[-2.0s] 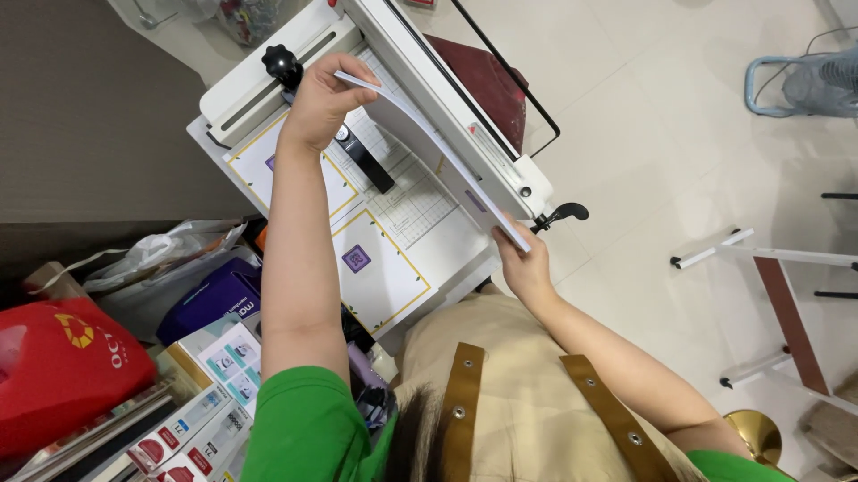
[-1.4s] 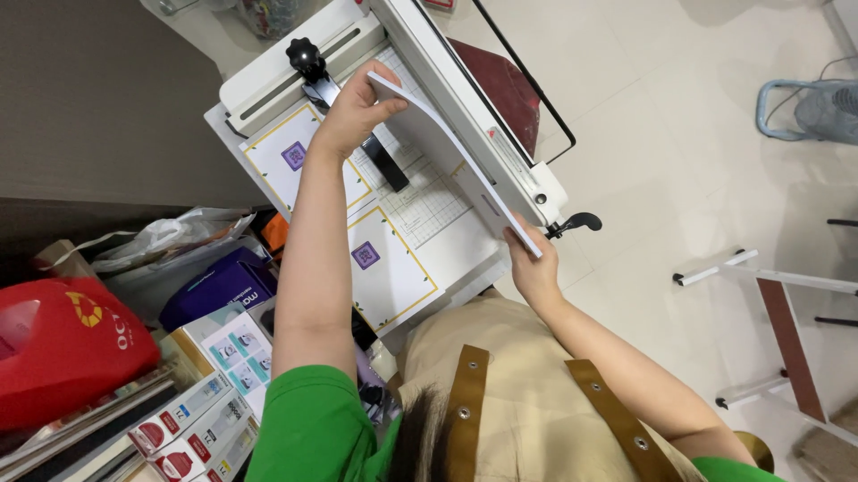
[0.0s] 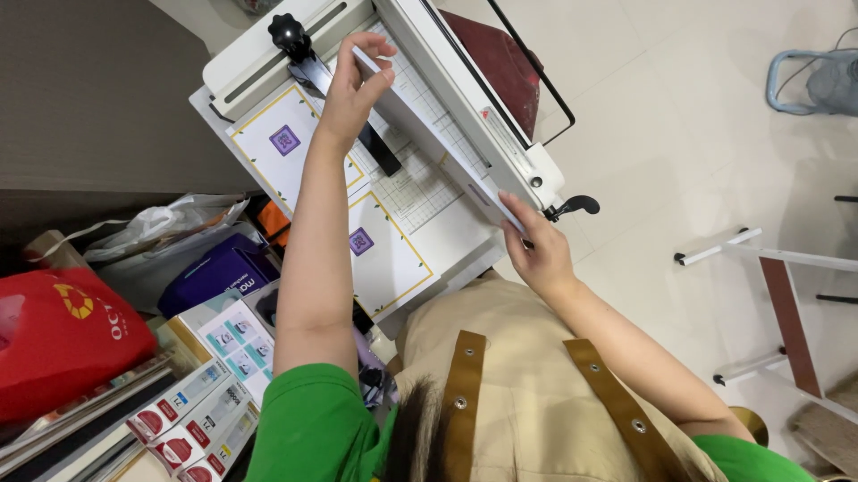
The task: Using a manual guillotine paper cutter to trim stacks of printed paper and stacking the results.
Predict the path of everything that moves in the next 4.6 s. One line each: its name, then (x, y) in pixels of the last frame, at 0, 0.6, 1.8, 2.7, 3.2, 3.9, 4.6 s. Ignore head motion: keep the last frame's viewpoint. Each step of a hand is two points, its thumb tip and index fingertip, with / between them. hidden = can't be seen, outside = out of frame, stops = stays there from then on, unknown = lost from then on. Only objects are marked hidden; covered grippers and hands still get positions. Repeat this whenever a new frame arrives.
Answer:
stack of half-blank printed sheets: (437, 147) (431, 135) (459, 127) (465, 153) (470, 156) (467, 162) (456, 159)
left hand: (390, 72)/(382, 43) (390, 70)/(383, 42) (399, 96)/(391, 64) (425, 133)/(424, 110) (433, 139)/(424, 98) (435, 137)/(416, 92) (425, 137)/(401, 75)
right hand: (508, 224)/(510, 196) (502, 211)/(494, 173) (519, 183)/(527, 198) (504, 199)/(506, 197) (499, 196)/(505, 174) (504, 194)/(508, 177) (536, 207)/(539, 200)

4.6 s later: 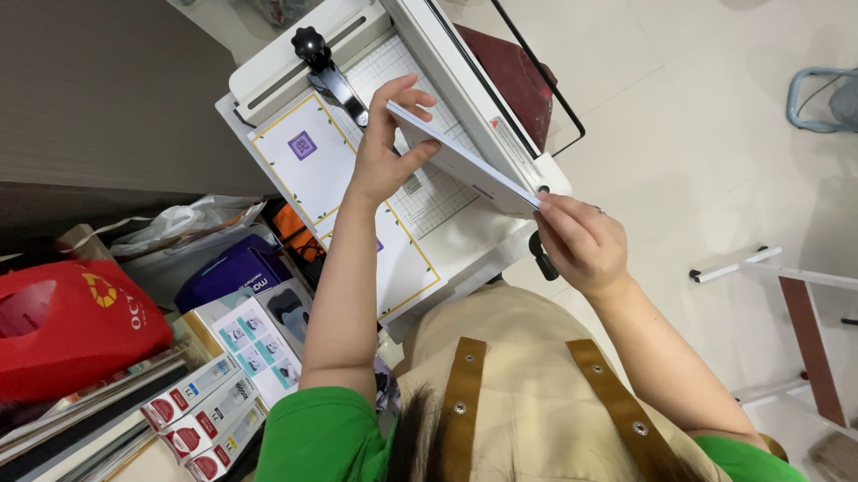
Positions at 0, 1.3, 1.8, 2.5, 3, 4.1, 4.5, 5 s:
stack of half-blank printed sheets: (465, 163) (438, 158) (438, 158) (472, 171) (466, 174) (471, 165) (527, 136) (647, 153)
left hand: (436, 142)/(415, 82) (447, 155)/(426, 92) (441, 153)/(422, 110) (445, 155)/(430, 112) (434, 152)/(419, 133) (430, 160)/(421, 132) (461, 161)/(436, 133) (609, 201)/(589, 183)
right hand: (542, 212)/(545, 205) (475, 161)/(437, 136) (434, 159)/(392, 90) (496, 209)/(498, 187) (497, 195)/(491, 183) (508, 197)/(508, 188) (565, 171)/(575, 141) (701, 139)/(681, 117)

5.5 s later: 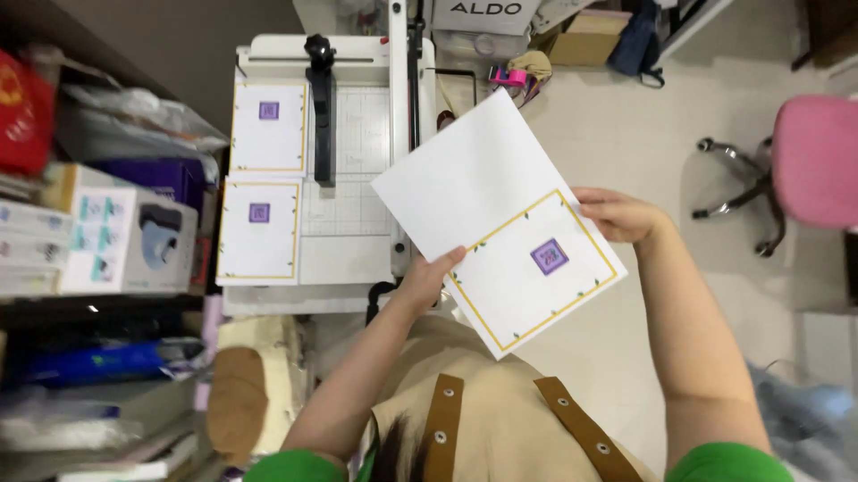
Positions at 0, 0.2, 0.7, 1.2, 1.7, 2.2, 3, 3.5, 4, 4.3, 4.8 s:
stack of half-blank printed sheets: (499, 222) (494, 186) (502, 154) (488, 133) (478, 127) (461, 127) (420, 133) (420, 130) (425, 125) (394, 127) (391, 127)
left hand: (469, 244)/(466, 251) (471, 222)/(472, 233) (500, 174)/(494, 186) (484, 156)/(484, 162) (470, 152)/(469, 159) (448, 161)/(443, 165) (433, 200)/(432, 183) (332, 194)/(309, 169) (352, 191)/(355, 145) (374, 189)/(386, 162) (372, 181)/(384, 162)
right hand: (574, 204)/(549, 199) (646, 193)/(588, 197) (563, 150)/(560, 152) (542, 114)/(540, 119) (524, 104)/(523, 108) (505, 108)/(505, 113) (468, 114)/(471, 114) (459, 118)/(465, 112) (462, 116)/(478, 104) (456, 110)/(482, 90) (461, 109)/(489, 96)

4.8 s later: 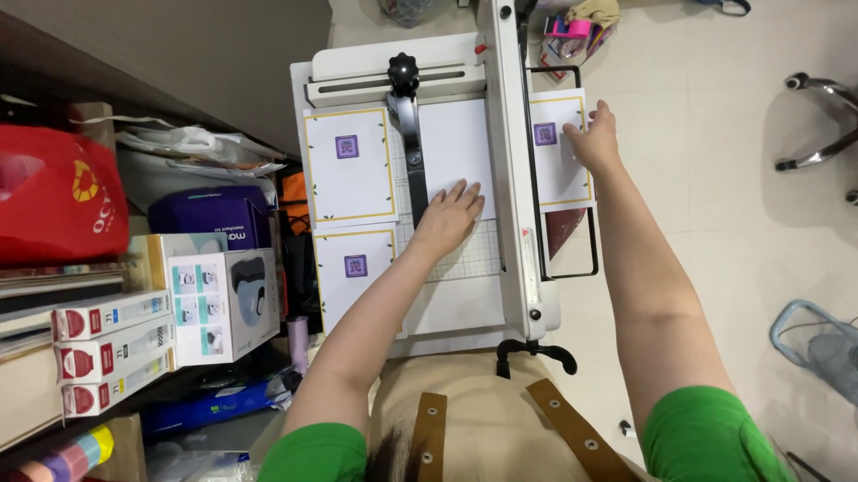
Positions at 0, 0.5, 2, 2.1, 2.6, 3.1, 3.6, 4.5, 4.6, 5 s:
right hand: (568, 125)/(600, 105) (572, 152)/(593, 145) (548, 223)/(586, 153) (550, 224)/(587, 156) (558, 219)/(592, 162) (558, 220)/(590, 161) (552, 222)/(586, 161) (569, 115)/(572, 128) (569, 115)/(574, 130) (566, 118)/(576, 116)

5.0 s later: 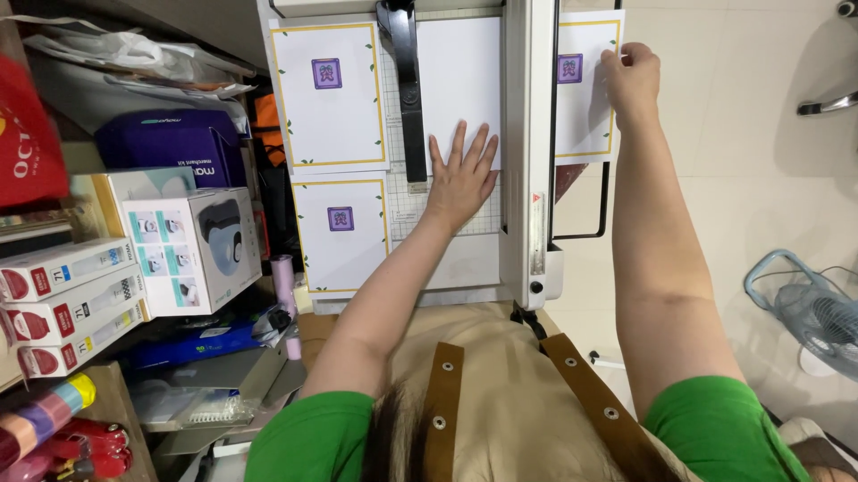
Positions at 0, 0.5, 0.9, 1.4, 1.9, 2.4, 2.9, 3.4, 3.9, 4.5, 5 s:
left hand: (498, 171)/(496, 136) (499, 170)/(497, 135) (500, 171)/(498, 136) (502, 170)/(497, 134) (416, 73)/(380, 44) (418, 70)/(387, 40) stops
right hand: (608, 51)/(619, 47) (610, 38)/(616, 53) (614, 25)/(621, 39) (614, 7)/(623, 22) (621, 60)/(615, 51) (620, 61)/(618, 54) (626, 61)/(626, 52) (631, 63)/(636, 45) (623, 60)/(626, 55) (629, 64)/(618, 56) (622, 59)/(617, 56)

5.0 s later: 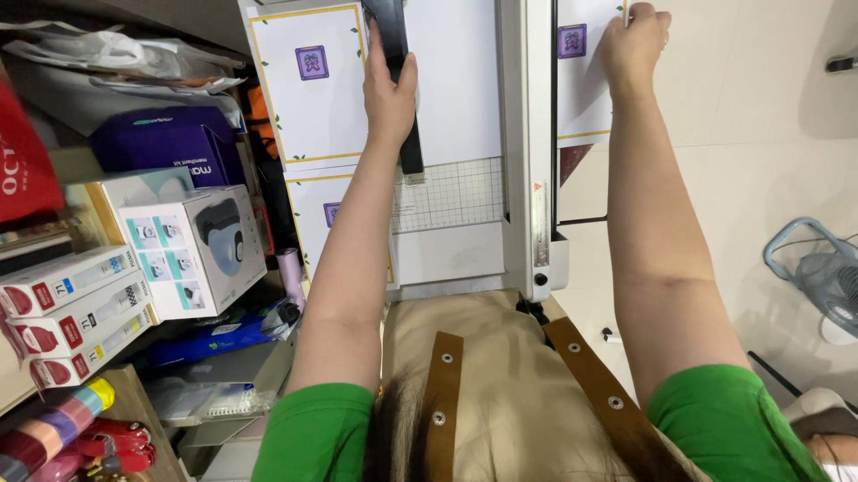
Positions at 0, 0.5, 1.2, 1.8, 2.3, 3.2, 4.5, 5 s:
stack of half-blank printed sheets: (496, 75) (495, 73) (493, 74) (488, 70) (486, 63) (484, 60) (519, 60) (502, 37)
black clamp crank handle: (534, 308) (534, 308) (534, 308) (534, 308) (534, 308) (534, 308) (549, 321) (556, 328)
left hand: (407, 57)/(372, 22) (406, 55)/(370, 21) (405, 56)/(369, 23) (403, 54)/(367, 20) (401, 50)/(365, 15) (442, 69)/(426, 9) (468, 135)/(489, 43) (468, 130)/(487, 41)
right hand: (629, 25)/(624, 21) (646, 48)/(636, 58) (618, 108)/(632, 128) (608, 73)/(608, 83) (605, 13)/(612, 34) (593, 10)/(631, 1) (515, 340)/(510, 307) (513, 322)/(519, 294)

